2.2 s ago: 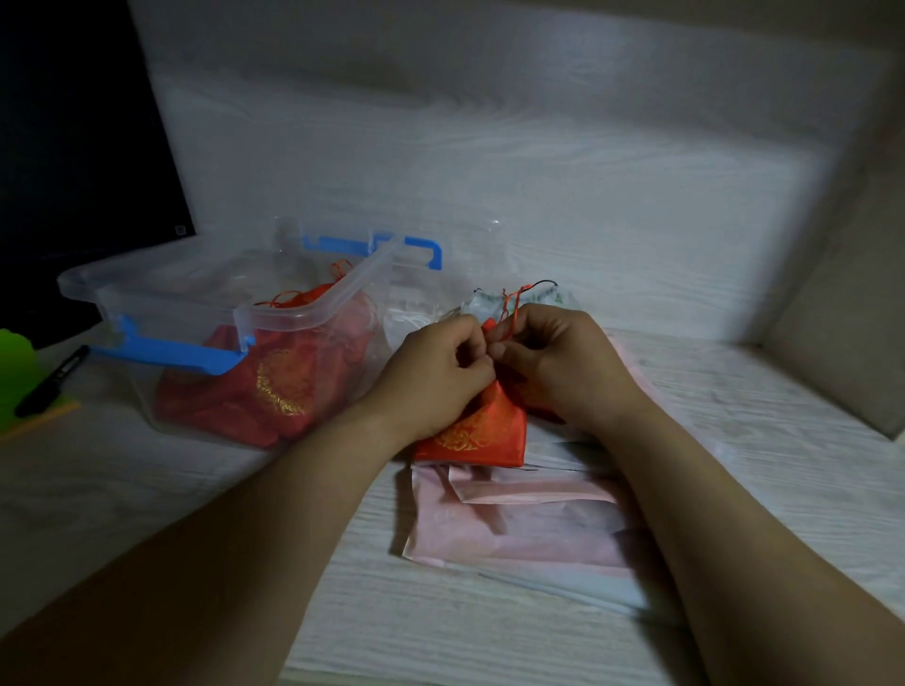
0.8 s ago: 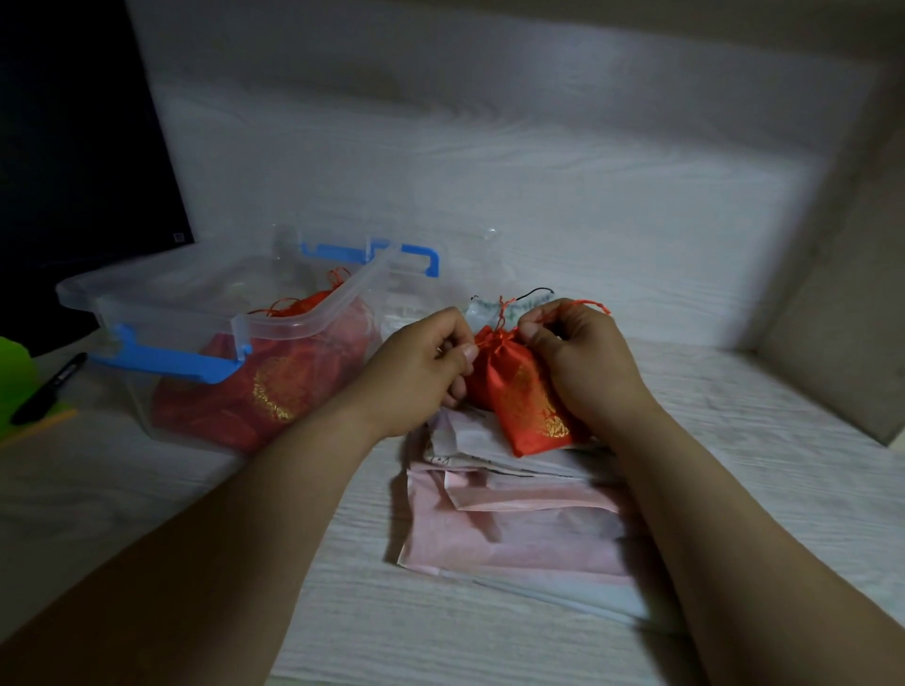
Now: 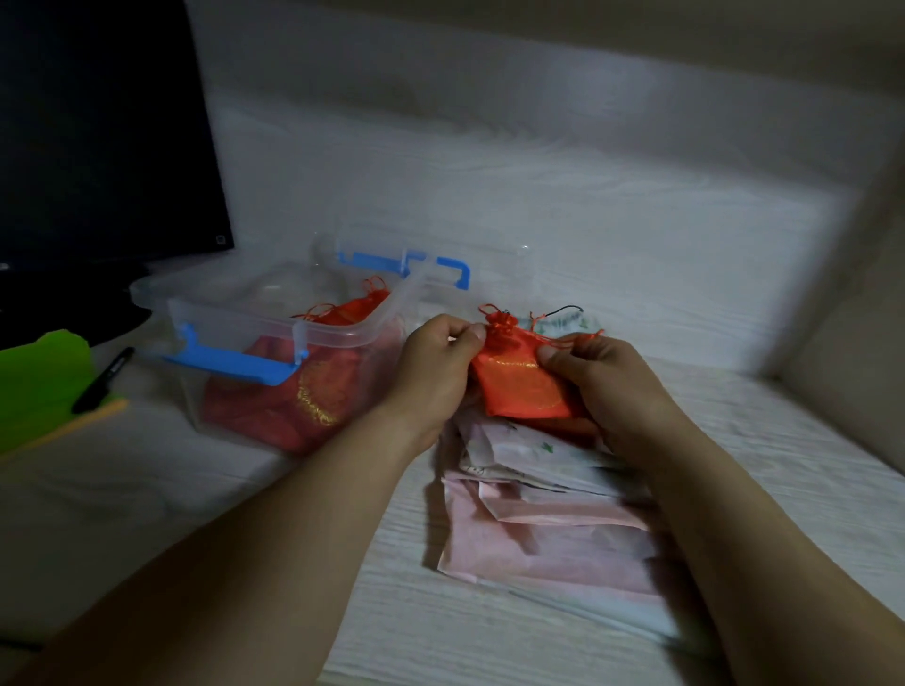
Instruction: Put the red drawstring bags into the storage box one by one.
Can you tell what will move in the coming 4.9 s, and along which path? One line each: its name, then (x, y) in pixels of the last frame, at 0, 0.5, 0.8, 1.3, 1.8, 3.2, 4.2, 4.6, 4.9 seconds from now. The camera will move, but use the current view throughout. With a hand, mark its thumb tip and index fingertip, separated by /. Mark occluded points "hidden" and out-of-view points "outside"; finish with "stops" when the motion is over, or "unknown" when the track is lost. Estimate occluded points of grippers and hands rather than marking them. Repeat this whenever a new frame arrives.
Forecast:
red drawstring bag with gold emblem: (519, 372) (424, 213) (330, 308) stops
red drawstring bag with gold emblem: (573, 424) (573, 424) (573, 424) (545, 391) (567, 385) (575, 424) (531, 440) stops
left hand: (479, 325)/(484, 341) (468, 323)/(481, 361) (476, 325)/(481, 360) (505, 382)/(487, 376) (509, 340)/(507, 352) (468, 318)/(455, 345) (504, 336)/(502, 377) (508, 325)/(502, 382) (509, 323)/(497, 374)
right hand: (530, 346)/(527, 363) (433, 176)/(427, 177) (436, 215)/(431, 239) (546, 347)/(547, 355) (557, 337)/(553, 347) (598, 343)/(619, 366) (509, 409)/(511, 389) (517, 380)/(516, 386) (508, 383)/(507, 387)

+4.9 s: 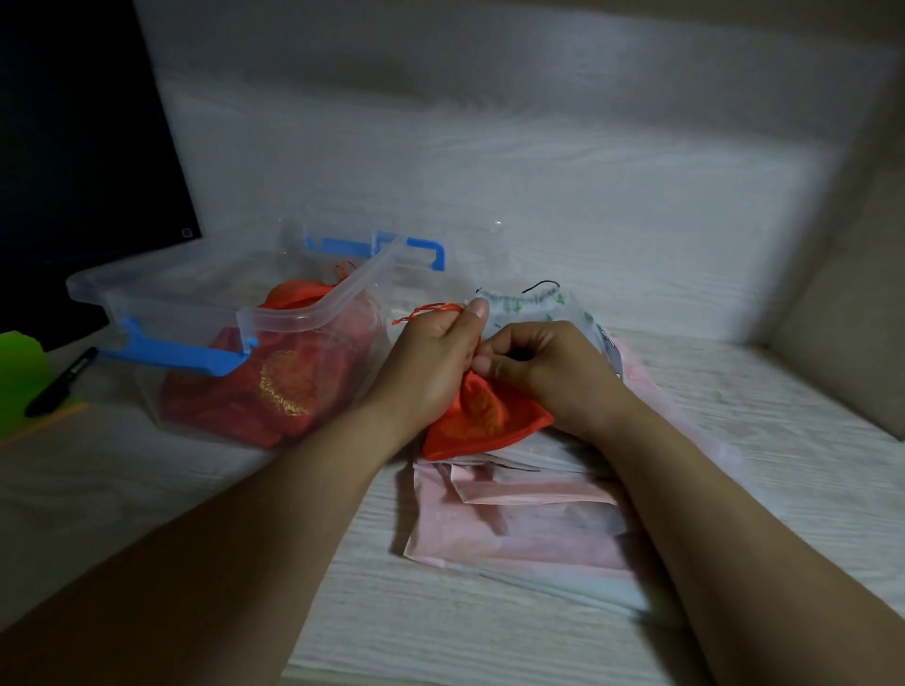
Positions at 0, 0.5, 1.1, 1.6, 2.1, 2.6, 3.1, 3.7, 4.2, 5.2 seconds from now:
red drawstring bag with gold emblem: (482, 416) (486, 403) (460, 418) (461, 411) (470, 404) stops
left hand: (477, 300)/(465, 354) (468, 303)/(475, 337) (471, 292)/(492, 318) (485, 310)/(489, 287) (489, 349)/(483, 364) (494, 355)/(490, 357) (494, 352)/(484, 358) (491, 352)/(486, 357) (489, 353)/(481, 355) (480, 354)/(482, 354)
right hand: (480, 363)/(480, 367) (497, 343)/(493, 347) (485, 381)/(479, 377) (489, 349)/(489, 361) (502, 352)/(506, 352) (502, 347)/(510, 350) (502, 341)/(502, 340) (500, 340)/(504, 340) (499, 341)/(502, 342) (490, 347)/(485, 345)

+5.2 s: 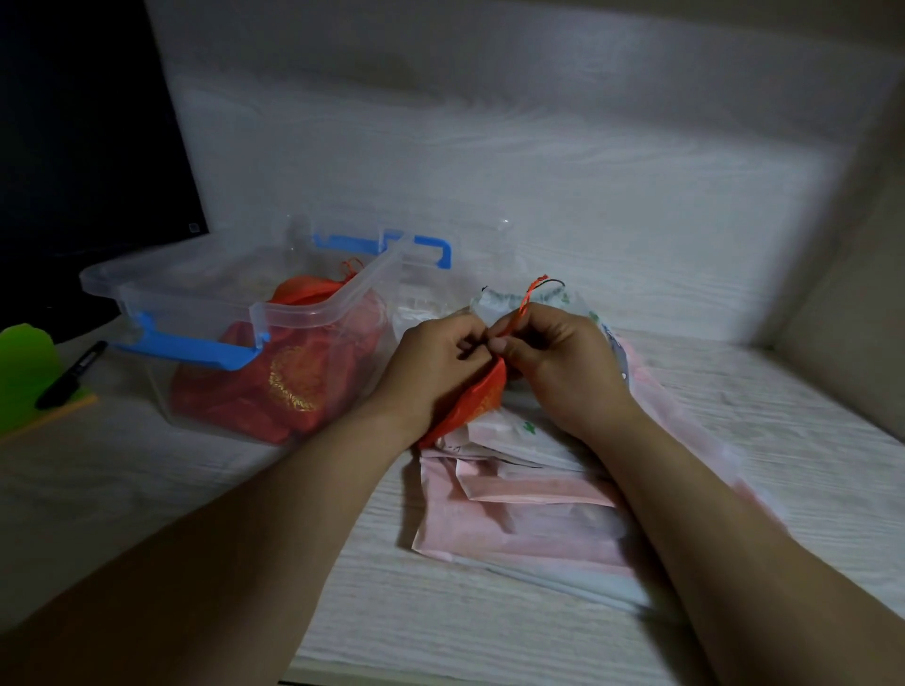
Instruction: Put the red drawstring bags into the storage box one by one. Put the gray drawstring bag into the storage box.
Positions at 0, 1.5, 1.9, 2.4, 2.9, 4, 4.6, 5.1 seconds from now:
red drawstring bag with gold emblem: (471, 402) (508, 374) (505, 359) (379, 165) (298, 293) stops
translucent cactus-print drawstring bag: (529, 416) (529, 416) (529, 416) (529, 416) (529, 416) (532, 372) (556, 459) (535, 479)
left hand: (487, 352)/(489, 352) (493, 327)/(492, 348) (477, 301)/(488, 325) (438, 312)/(455, 337) (447, 312)/(456, 342) (480, 336)/(467, 349) (475, 318)/(491, 334) (460, 310)/(487, 324)
right hand: (498, 345)/(493, 343) (517, 311)/(515, 324) (514, 327)/(501, 335) (396, 139)/(391, 146) (363, 197)/(368, 221) (584, 364)/(596, 379) (565, 369)/(556, 378) (557, 327)/(552, 334)

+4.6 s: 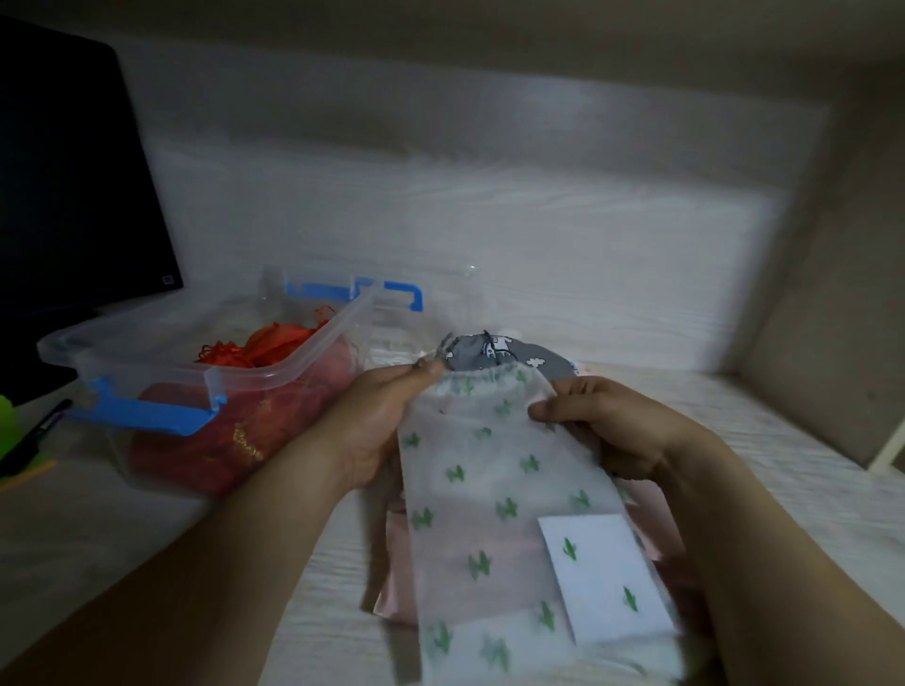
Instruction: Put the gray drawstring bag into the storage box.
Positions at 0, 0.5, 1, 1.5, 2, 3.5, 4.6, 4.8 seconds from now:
translucent cactus-print drawstring bag: (509, 516) (489, 538) (514, 535) (520, 574) (526, 594) outside (445, 666) (441, 670)
left hand: (441, 365)/(458, 380) (427, 357)/(454, 369) (388, 343)/(396, 374) (501, 389)/(464, 413) (497, 387)/(475, 422) (478, 403)/(469, 391) (482, 457)/(466, 458) (482, 458)/(475, 456)
right hand: (530, 412)/(522, 421) (521, 371)/(515, 380) (580, 367)/(597, 380) (514, 344)/(493, 358) (512, 329)/(486, 335) (459, 428)/(460, 459) (480, 448)/(474, 440) (472, 447)/(473, 448)

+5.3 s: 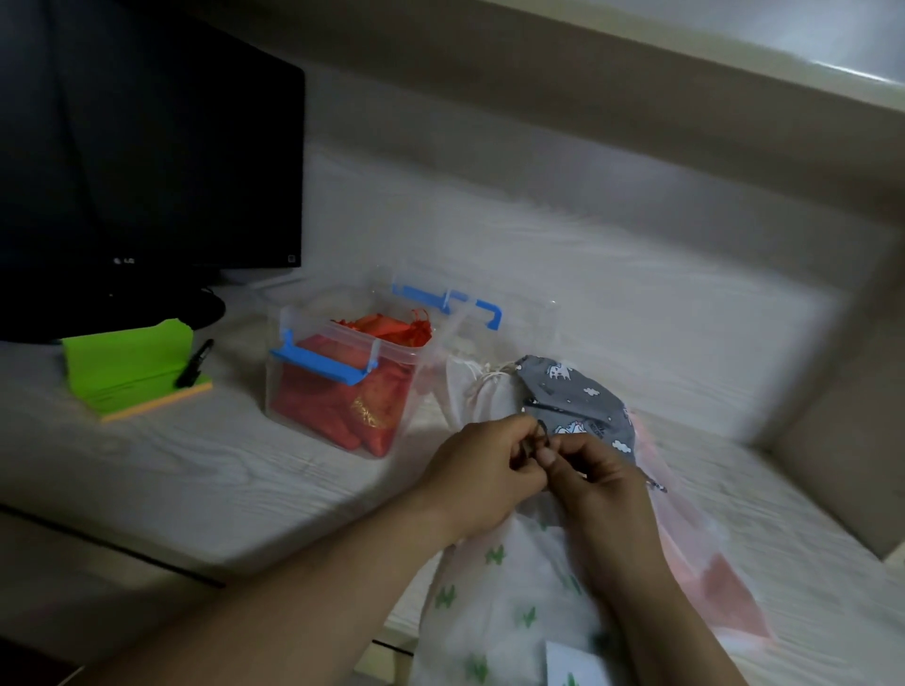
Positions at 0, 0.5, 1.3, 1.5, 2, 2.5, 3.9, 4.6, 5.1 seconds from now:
translucent cactus-print drawstring bag: (509, 597) (518, 599) (515, 573) (521, 551) (497, 332) (388, 328) (356, 332) stops
gray unicorn-print drawstring bag: (574, 403) (574, 403) (574, 403) (574, 403) (574, 403) (574, 403) (590, 423) (595, 485) (563, 516)
left hand: (544, 464)/(534, 459) (537, 458)/(527, 462) (496, 411)/(485, 432) (506, 386)/(501, 412) (436, 222)/(444, 202) (352, 294)/(343, 306) (552, 386)/(532, 403) (548, 369)/(563, 402) (535, 395)/(538, 399)
right hand: (542, 454)/(534, 451) (548, 452)/(542, 449) (562, 448)/(554, 472) (581, 459)/(600, 497) (556, 295)/(543, 278) (455, 295)/(450, 307) (615, 427)/(638, 413) (602, 430)/(583, 413) (620, 394)/(592, 397)

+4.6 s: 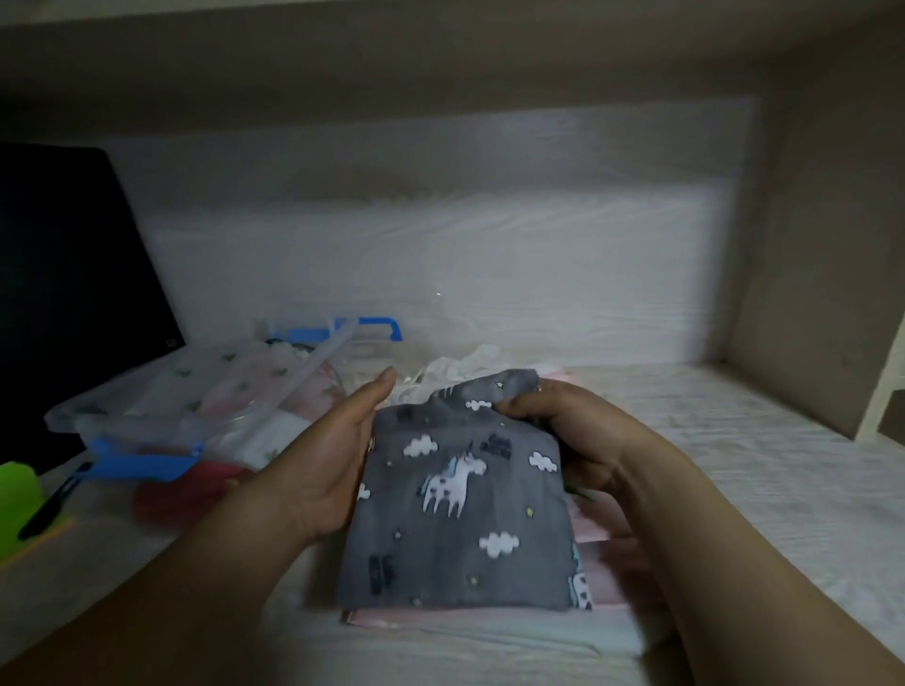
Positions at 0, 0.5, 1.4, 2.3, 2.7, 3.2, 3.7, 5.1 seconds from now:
gray unicorn-print drawstring bag: (464, 498) (442, 535) (442, 548) (447, 556) (429, 560) (417, 567) (445, 563) (437, 579)
left hand: (405, 377)/(447, 403) (424, 403)/(433, 406) (356, 387)/(365, 408) (395, 382)/(394, 424) (503, 401)/(513, 416) (511, 423)/(516, 427) (443, 373)/(462, 386) (475, 322)/(489, 311)
right hand: (498, 417)/(470, 407) (513, 370)/(486, 383) (556, 373)/(562, 385) (553, 360)/(581, 380) (482, 344)/(443, 351) (472, 345)/(431, 339) (462, 409)/(473, 431) (442, 438)/(441, 453)

